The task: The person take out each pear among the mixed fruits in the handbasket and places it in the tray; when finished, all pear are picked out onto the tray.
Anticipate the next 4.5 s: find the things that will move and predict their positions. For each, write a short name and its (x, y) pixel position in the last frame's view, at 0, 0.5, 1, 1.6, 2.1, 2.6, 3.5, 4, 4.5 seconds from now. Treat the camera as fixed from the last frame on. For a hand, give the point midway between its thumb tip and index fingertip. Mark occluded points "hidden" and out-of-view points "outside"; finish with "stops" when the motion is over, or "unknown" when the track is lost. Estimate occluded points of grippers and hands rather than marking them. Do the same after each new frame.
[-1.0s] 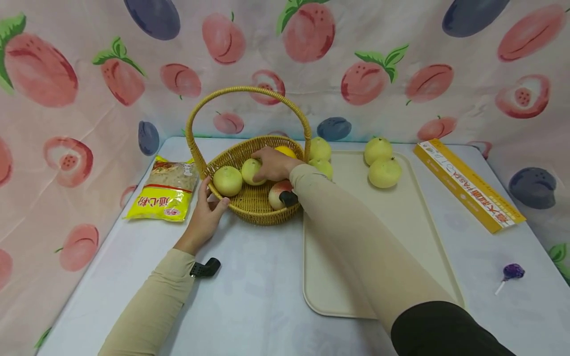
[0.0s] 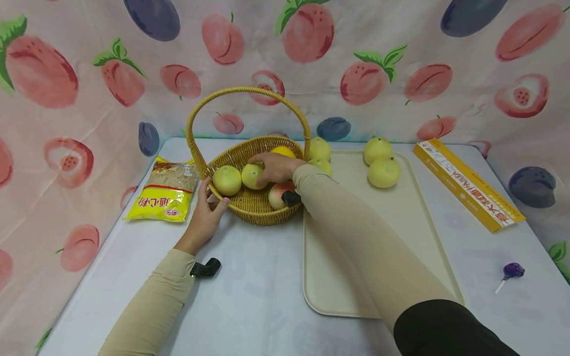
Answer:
pale yellow-green pear: (254, 176) (254, 177) (255, 182) (255, 181) (254, 180) (258, 179) (282, 189) (306, 192) (325, 196)
right hand: (253, 174) (252, 176) (252, 180) (251, 179) (252, 177) (257, 177) (281, 185) (305, 190) (325, 192)

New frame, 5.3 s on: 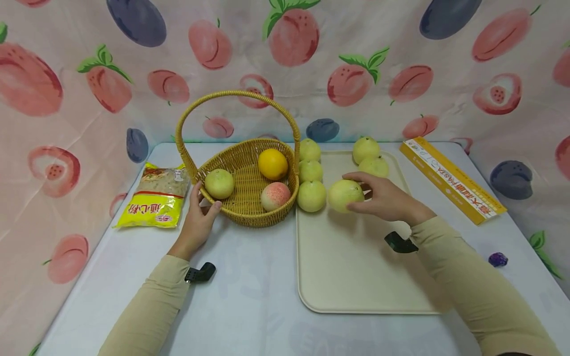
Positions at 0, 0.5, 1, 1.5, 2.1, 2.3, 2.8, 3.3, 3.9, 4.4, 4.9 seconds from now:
pale yellow-green pear: (346, 196) (358, 195) (367, 197) (375, 198) (380, 194) stops
right hand: (345, 192) (358, 191) (367, 192) (374, 193) (380, 188) (380, 187) (380, 188) (379, 187) (380, 186) (387, 181) (376, 174)

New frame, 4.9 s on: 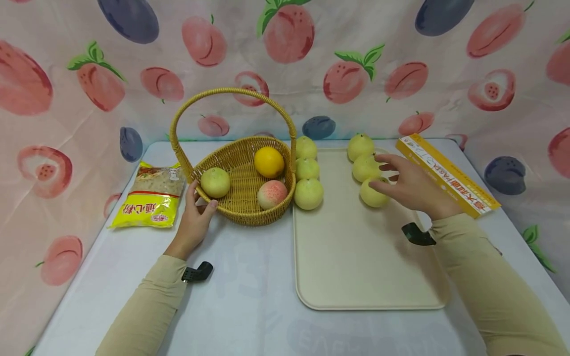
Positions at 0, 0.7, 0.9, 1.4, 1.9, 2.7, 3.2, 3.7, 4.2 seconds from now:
right hand: (372, 172) (333, 166) (327, 166) (306, 171) (282, 177) (251, 185) (239, 183) (232, 177) (223, 180)

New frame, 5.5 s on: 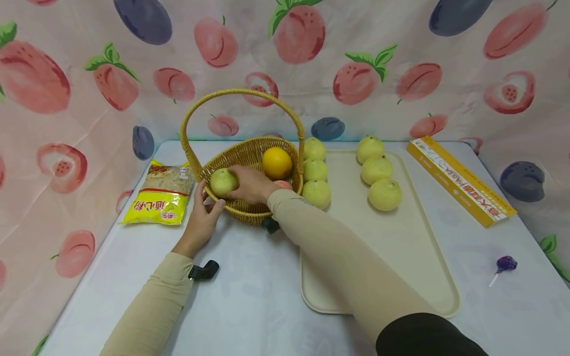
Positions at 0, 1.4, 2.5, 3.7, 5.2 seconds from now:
pale yellow-green pear: (224, 182) (228, 188) (230, 190) (246, 174) (313, 199)
right hand: (230, 181) (233, 183) (231, 188) (248, 172) (318, 199)

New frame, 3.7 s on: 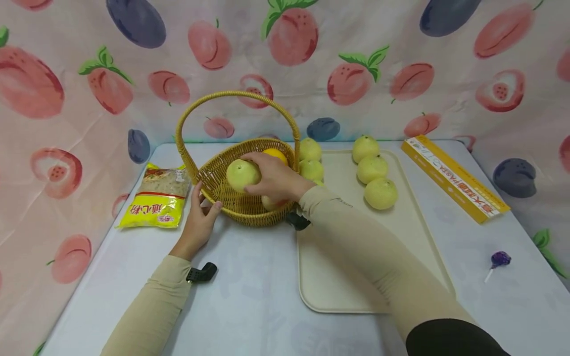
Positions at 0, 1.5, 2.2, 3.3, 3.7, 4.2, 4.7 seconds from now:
pale yellow-green pear: (242, 175) (309, 199) (330, 205) (349, 196) (349, 196) (345, 197) (344, 196)
right hand: (244, 173) (314, 199) (334, 204) (353, 195) (353, 193) (348, 195) (347, 193)

